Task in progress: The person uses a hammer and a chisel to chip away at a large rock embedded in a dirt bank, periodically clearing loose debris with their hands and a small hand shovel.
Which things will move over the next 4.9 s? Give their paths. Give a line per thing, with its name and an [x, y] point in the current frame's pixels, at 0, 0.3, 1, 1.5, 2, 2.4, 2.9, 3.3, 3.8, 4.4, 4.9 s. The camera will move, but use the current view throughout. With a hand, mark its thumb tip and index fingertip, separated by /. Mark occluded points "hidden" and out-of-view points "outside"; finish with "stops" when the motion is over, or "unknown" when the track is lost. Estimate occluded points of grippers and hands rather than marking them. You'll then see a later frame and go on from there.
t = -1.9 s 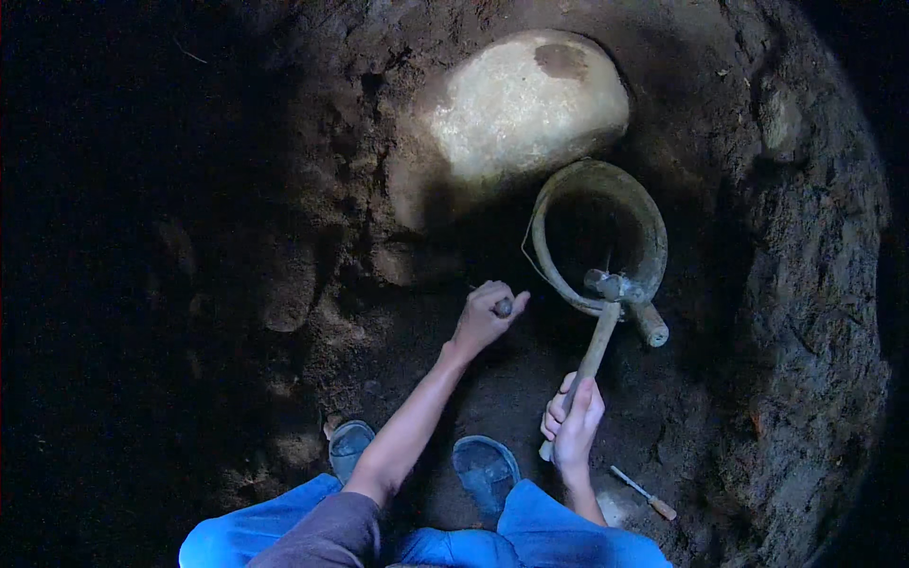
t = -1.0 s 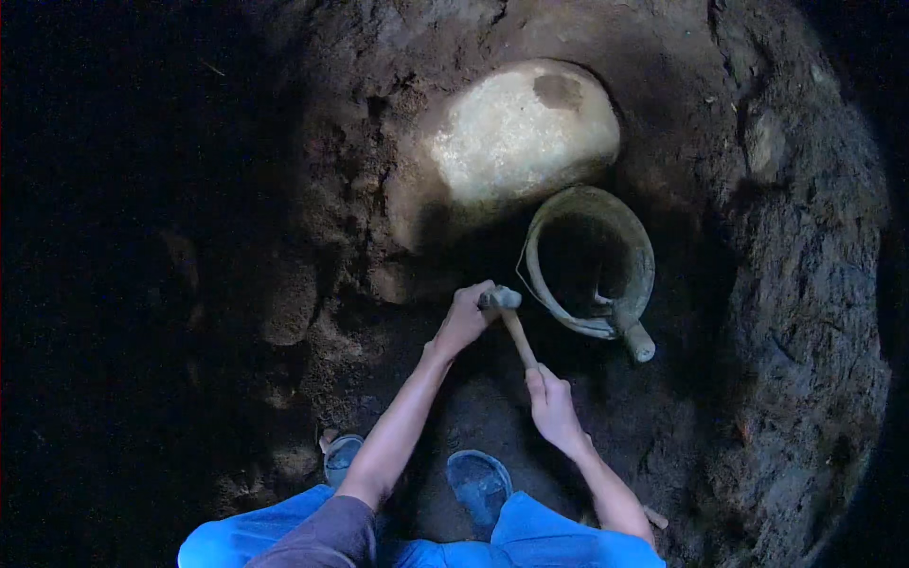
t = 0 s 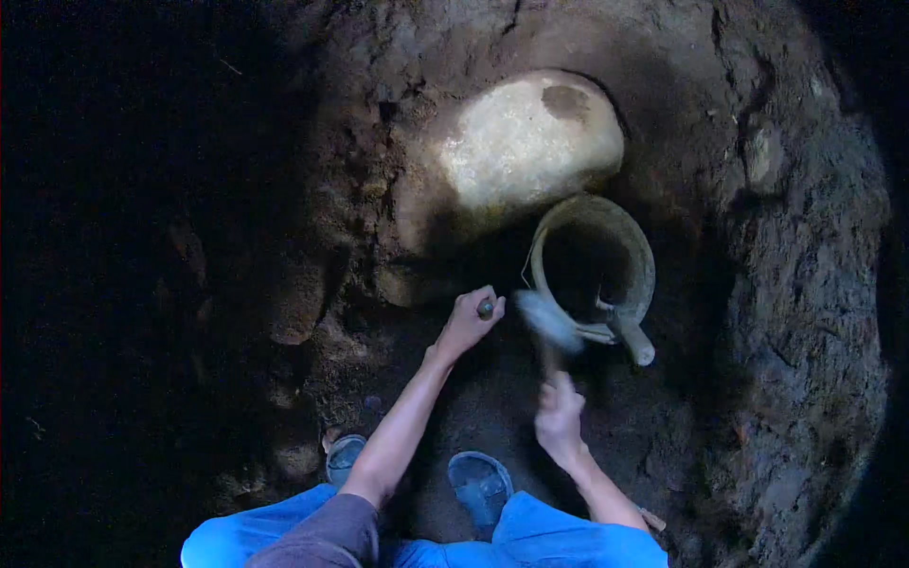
ball-peen hammer with wooden handle: [550, 349] [628, 391] [591, 379] [536, 342] [582, 390] [617, 364] [592, 372] [585, 372] [572, 370] [567, 367] [579, 351]
steel chisel: [486, 307] [489, 307] [495, 311] [491, 311] [496, 308] [504, 302] [467, 386] [478, 337] [474, 341] [475, 336] [495, 297]
left hand: [503, 301]/[492, 307] [505, 300]/[492, 305] [502, 303]/[491, 308] [504, 302]/[494, 307] [507, 301]/[496, 305] [518, 302]/[502, 312] [487, 393]/[473, 402] [497, 347]/[488, 353] [492, 349]/[482, 353] [496, 331]/[484, 340] [514, 290]/[500, 302]
right hand: [548, 387]/[549, 386] [559, 398]/[556, 397] [544, 396]/[547, 396] [538, 387]/[542, 390] [537, 395]/[541, 393] [586, 400]/[563, 402] [573, 410]/[548, 420] [569, 411]/[545, 422] [561, 411]/[537, 423] [558, 405]/[534, 418] [546, 379]/[542, 384]

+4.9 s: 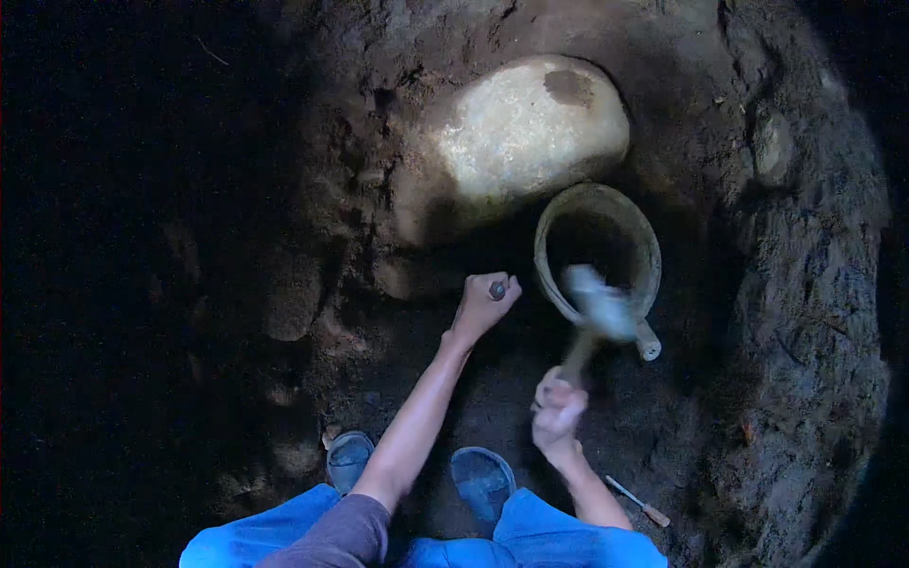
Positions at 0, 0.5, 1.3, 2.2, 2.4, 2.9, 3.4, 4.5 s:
ball-peen hammer with wooden handle: [584, 345] [533, 327] [553, 347] [543, 349] [629, 378] [548, 347] [600, 363] [603, 371]
steel chisel: [497, 290] [503, 297] [503, 302] [510, 305] [508, 308] [505, 307] [490, 326] [479, 335]
left hand: [516, 283]/[502, 295] [517, 295]/[504, 298] [517, 306]/[508, 303] [517, 312]/[508, 309] [517, 308]/[507, 306] [520, 305]/[503, 298] [512, 329]/[503, 335] [496, 337]/[492, 347]
right hand: [551, 373]/[546, 379] [538, 372]/[538, 377] [549, 389]/[546, 392] [546, 390]/[547, 402] [583, 405]/[564, 403] [559, 388]/[549, 392] [578, 400]/[548, 403] [589, 401]/[557, 409]

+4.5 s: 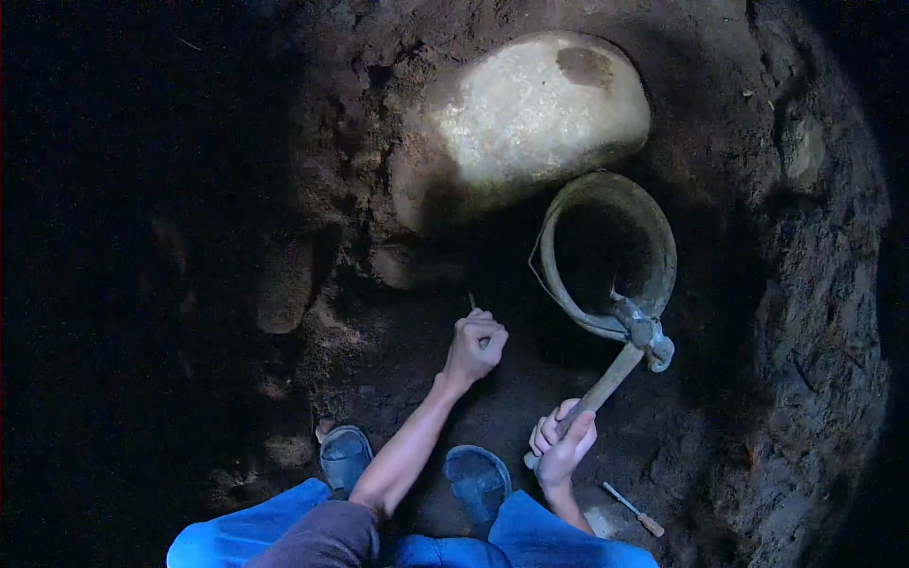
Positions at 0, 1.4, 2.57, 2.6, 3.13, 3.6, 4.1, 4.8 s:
steel chisel: [480, 329] [480, 315] [492, 298] [497, 298] [498, 312] [500, 303] [485, 330] [473, 372]
left hand: [498, 333]/[494, 342] [497, 319]/[489, 328] [509, 301]/[501, 310] [513, 299]/[506, 307] [519, 308]/[511, 317] [521, 298]/[516, 308] [504, 332]/[495, 340] [492, 382]/[484, 385]

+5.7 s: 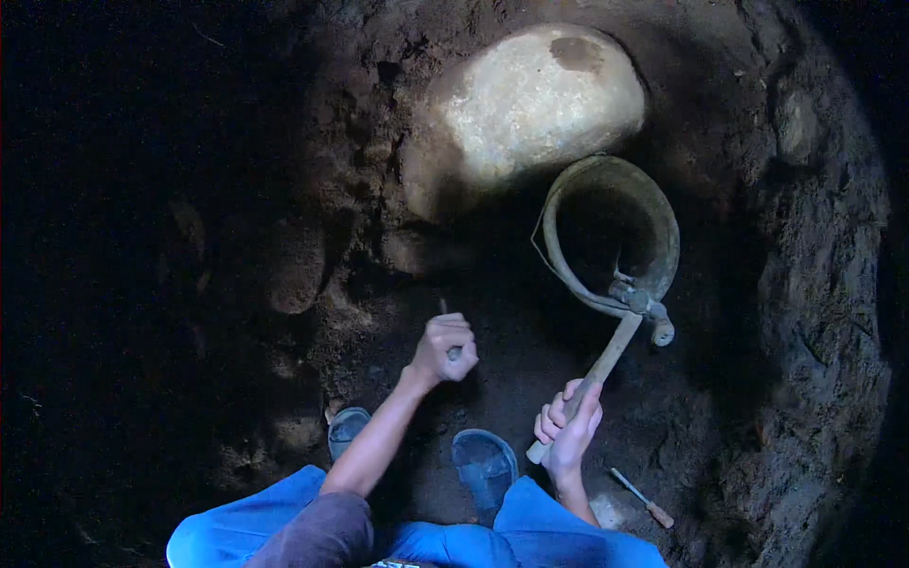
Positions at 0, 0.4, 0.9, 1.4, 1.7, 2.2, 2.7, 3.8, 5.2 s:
ball-peen hammer with wooden handle: [608, 358] [603, 356] [599, 352] [595, 354] [586, 352] [588, 353] [530, 331] [533, 323] [507, 283]
steel chisel: [452, 342] [480, 323] [475, 335] [478, 315] [491, 319] [490, 306] [467, 275] [468, 265] [463, 267]
left hand: [472, 344]/[460, 350] [497, 330]/[483, 334] [491, 340]/[480, 338] [515, 322]/[486, 320] [517, 321]/[500, 319] [508, 308]/[496, 306] [487, 265]/[474, 274] [484, 258]/[475, 264] [481, 261]/[467, 266]
right hand: [602, 384]/[569, 396] [593, 388]/[561, 401] [593, 387]/[561, 400] [589, 386]/[558, 399] [583, 386]/[552, 400] [586, 384]/[554, 401] [537, 373]/[525, 391] [508, 352]/[515, 348] [512, 344]/[510, 361]

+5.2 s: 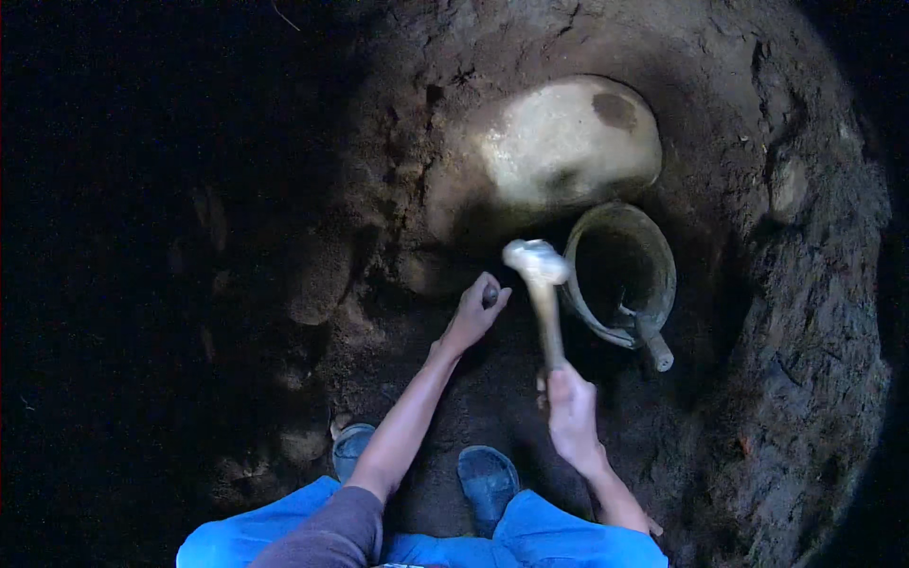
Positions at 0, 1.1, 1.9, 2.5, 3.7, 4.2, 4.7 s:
ball-peen hammer with wooden handle: [547, 315] [546, 336] [544, 331] [630, 326] [627, 334] [645, 335] [653, 352]
steel chisel: [490, 295] [512, 299] [511, 297] [514, 288] [497, 330] [517, 318] [465, 351]
left hand: [509, 291]/[494, 294] [525, 293]/[514, 292] [524, 297]/[512, 292] [537, 274]/[516, 296] [516, 324]/[509, 337] [547, 317]/[543, 326] [481, 361]/[468, 373]
right hand: [550, 371]/[542, 386] [566, 377]/[554, 393] [561, 369]/[554, 379] [622, 373]/[573, 396] [630, 374]/[586, 400] [647, 370]/[603, 392] [647, 390]/[600, 411]

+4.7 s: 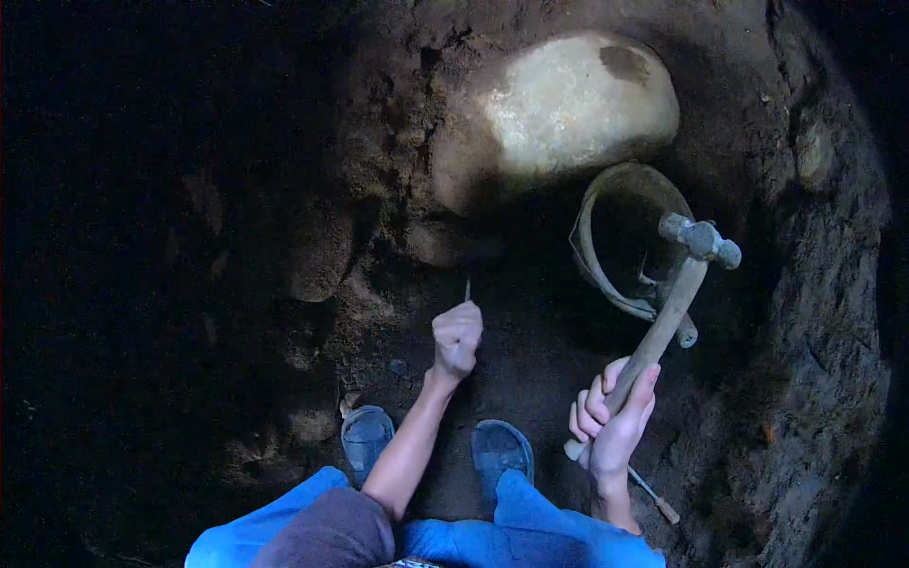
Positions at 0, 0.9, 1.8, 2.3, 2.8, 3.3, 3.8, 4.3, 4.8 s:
ball-peen hammer with wooden handle: [666, 321] [663, 317] [653, 321] [648, 323] [570, 317] [589, 291] [641, 335] [535, 325] [556, 307]
steel chisel: [463, 321] [501, 320] [479, 326] [487, 312] [496, 285] [494, 279] stops
left hand: [480, 332]/[467, 345] [525, 334]/[513, 338] [501, 335]/[490, 343] [513, 315]/[499, 322] [517, 268]/[502, 282] [515, 264]/[505, 272] [517, 263]/[506, 270] [516, 262]/[504, 272] [515, 271]/[502, 275]

